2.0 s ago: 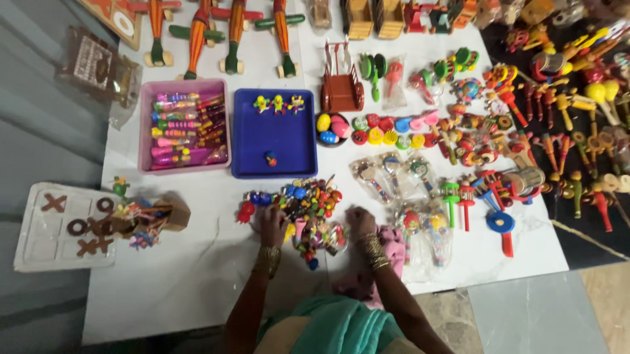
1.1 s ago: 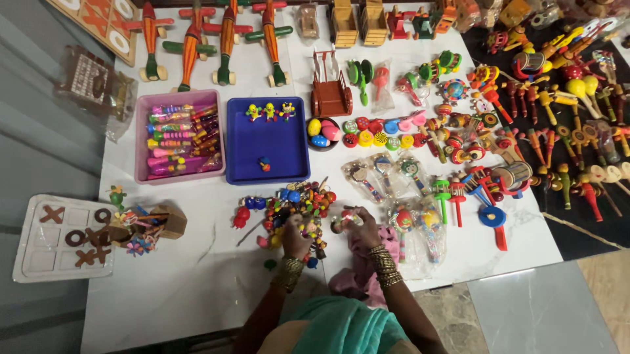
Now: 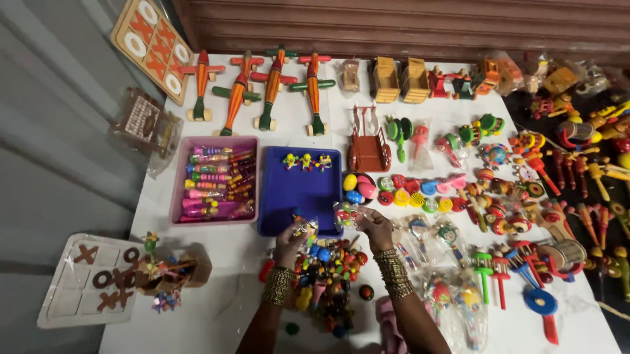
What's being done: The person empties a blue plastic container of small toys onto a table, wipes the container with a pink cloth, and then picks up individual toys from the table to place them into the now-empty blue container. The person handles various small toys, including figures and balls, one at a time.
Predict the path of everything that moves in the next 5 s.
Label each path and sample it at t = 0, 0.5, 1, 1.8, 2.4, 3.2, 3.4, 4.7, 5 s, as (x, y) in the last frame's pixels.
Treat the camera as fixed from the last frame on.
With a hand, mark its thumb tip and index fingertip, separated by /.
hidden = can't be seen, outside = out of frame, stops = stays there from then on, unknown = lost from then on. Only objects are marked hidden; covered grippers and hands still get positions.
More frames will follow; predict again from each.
plastic-wrapped yellow and white figurine: (306, 229) (283, 175) (283, 169) (274, 166) (275, 164) stops
plastic-wrapped red and green figurine: (345, 214) (337, 174) (332, 170) stops
left hand: (309, 229)/(305, 215) (284, 169)/(282, 164) (281, 166)/(278, 159) (271, 166)/(253, 157) (280, 183)/(276, 166) (284, 207)/(280, 196) (287, 249)/(289, 241) (303, 321)/(290, 310) (300, 308)/(299, 302)
right hand: (359, 213)/(357, 205) (337, 166)/(344, 165) (338, 161)/(344, 152) (278, 155)/(277, 153) (273, 155)/(271, 154) (344, 191)/(342, 192) (351, 253)/(352, 250) (326, 322)/(325, 306) (339, 297)/(334, 293)

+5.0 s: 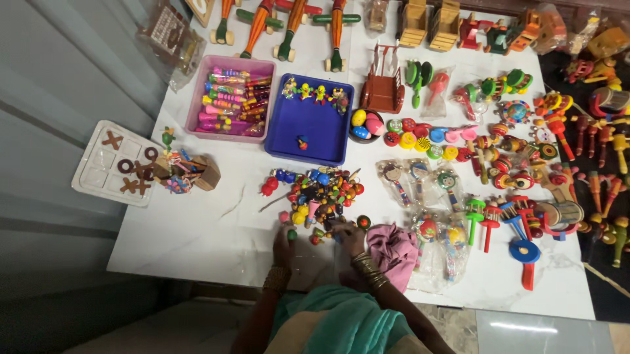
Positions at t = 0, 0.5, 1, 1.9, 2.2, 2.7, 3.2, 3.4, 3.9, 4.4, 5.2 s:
pink wooden whistle: (313, 208) (313, 208) (306, 195) (252, 133) (229, 125) stops
red figure keychain: (269, 186) (269, 186) (269, 186) (269, 186) (269, 186) (269, 186) (281, 185) (286, 182) (297, 147) (284, 99) (289, 103)
left hand: (296, 226)/(296, 220) (318, 219)/(304, 201) (315, 196)/(312, 192) (280, 197)/(270, 189) (286, 210)/(277, 199) (280, 195)/(265, 184) (284, 194)/(275, 176) (289, 191)/(281, 174) (295, 183)/(284, 161) (278, 189)/(269, 175) (282, 196)/(273, 180)
right hand: (333, 222)/(329, 219) (337, 213)/(338, 208) (324, 216)/(326, 202) (262, 142)/(266, 134) (232, 129)/(233, 121) (291, 165)/(287, 160) (287, 183)/(287, 169) (293, 178)/(289, 171) (300, 151)/(299, 136) (282, 101)/(279, 88) (290, 115)/(289, 92)

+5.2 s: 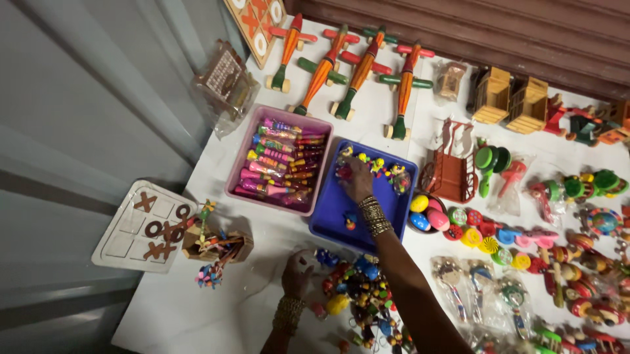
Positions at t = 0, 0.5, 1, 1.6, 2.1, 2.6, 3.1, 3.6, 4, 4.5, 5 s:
red figure keychain: (344, 172) (357, 178) (357, 178) (357, 178) (359, 178) (363, 182) (356, 179) (349, 176) stops
dark blue figure keychain: (327, 259) (328, 261) (322, 267) (336, 247) (386, 208) (395, 204) (393, 201) (392, 198) stops
left hand: (315, 266)/(308, 247) (324, 255)/(320, 242) (316, 260)/(314, 248) (331, 241)/(342, 242) (366, 184)/(369, 180) (370, 184)/(371, 168) (354, 193)/(357, 168) (343, 177)/(343, 170) (341, 167)/(344, 160) (342, 178)/(337, 156) (344, 182)/(348, 153)
right hand: (340, 179)/(344, 157) (337, 262)/(336, 247) (329, 258)/(329, 244) (338, 250)/(338, 234) (377, 211)/(388, 195) (381, 207)/(391, 195) (389, 199)/(391, 188) (395, 198)/(390, 186) (392, 193)/(391, 177) (392, 200)/(387, 178) (388, 205)/(392, 178)

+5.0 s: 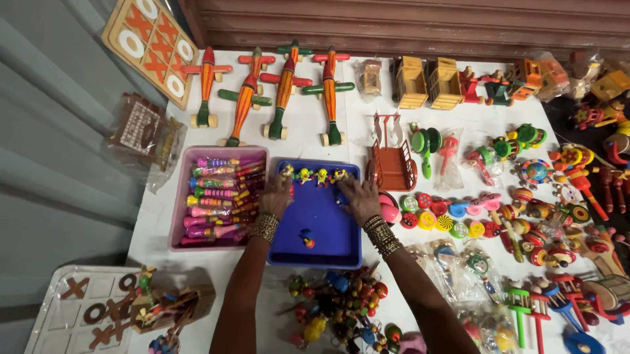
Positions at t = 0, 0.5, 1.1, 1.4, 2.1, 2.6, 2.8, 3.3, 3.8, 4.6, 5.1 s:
yellow figure keychain: (315, 327) (315, 327) (315, 327) (315, 323) (333, 312) (327, 264) (326, 255) (346, 205) (331, 189) (331, 189) (322, 190)
left hand: (296, 197)/(290, 169) (272, 271)/(264, 260) (294, 286)/(296, 282) (316, 314)/(303, 295) (332, 302)/(319, 285) (316, 258)/(313, 251) (319, 246)/(317, 243) (327, 219)/(320, 205) (319, 221)/(314, 210) (313, 224)/(309, 214) (320, 217)/(304, 197)
right hand: (344, 208)/(340, 181) (352, 273)/(357, 257) (365, 292)/(363, 286) (371, 303)/(365, 292) (338, 298)/(336, 281) (339, 260)/(337, 244) (330, 260)/(328, 236) (341, 205)/(348, 190) (328, 186)/(330, 173) (331, 186)/(324, 176) (323, 189)/(323, 178)

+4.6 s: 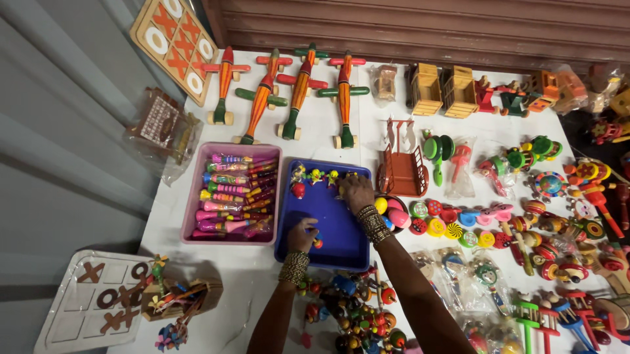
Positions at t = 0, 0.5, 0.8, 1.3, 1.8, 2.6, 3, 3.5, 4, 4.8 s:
dark blue figure keychain: hidden hidden hidden hidden hidden (339, 196) (339, 195) (341, 196) (337, 198) (351, 215)
yellow figure keychain: (342, 190) (333, 191) (329, 202) (330, 200) (344, 192) (356, 202) stops
left hand: (322, 225)/(318, 214) (329, 218)/(314, 197) (336, 205)/(329, 187) (317, 198)/(331, 199) (335, 180)/(353, 195) (347, 202)/(329, 184) (351, 201)/(332, 180) (350, 200)/(333, 184) (342, 200)/(330, 187) (358, 219)/(346, 208)
right hand: (342, 188)/(335, 178) (333, 190)/(333, 179) (336, 189)/(329, 189) (338, 203)/(333, 189) (343, 199)/(338, 182) (348, 204)/(348, 187) (351, 206)/(356, 191) (365, 203)/(365, 194) (364, 197)/(366, 190) (356, 212)/(358, 207)

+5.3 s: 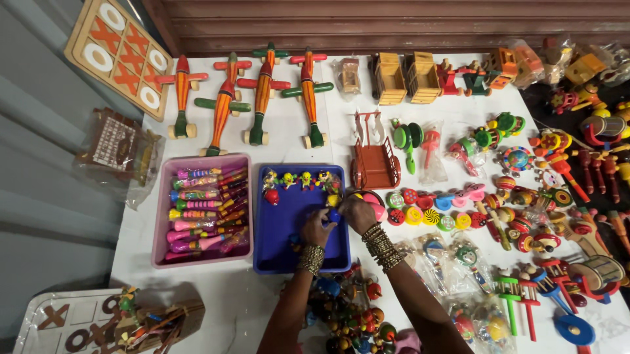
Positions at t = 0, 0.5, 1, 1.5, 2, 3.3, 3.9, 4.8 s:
light blue figure keychain: (327, 285) (327, 285) (327, 285) (327, 285) (323, 283) (344, 231) (338, 225) (336, 228)
left hand: (339, 219)/(331, 203) (338, 218)/(326, 209) (337, 220)/(325, 206) (316, 211)/(308, 202) (277, 270)/(269, 260) (320, 246)/(315, 233) (339, 235)/(327, 219) (340, 226)/(329, 213)
right hand: (340, 208)/(339, 208) (348, 210)/(348, 207) (346, 212)/(348, 206) (356, 213)/(356, 207) (334, 278)/(326, 267) (347, 226)/(344, 209) (336, 222)/(336, 211) (355, 216)/(355, 212)

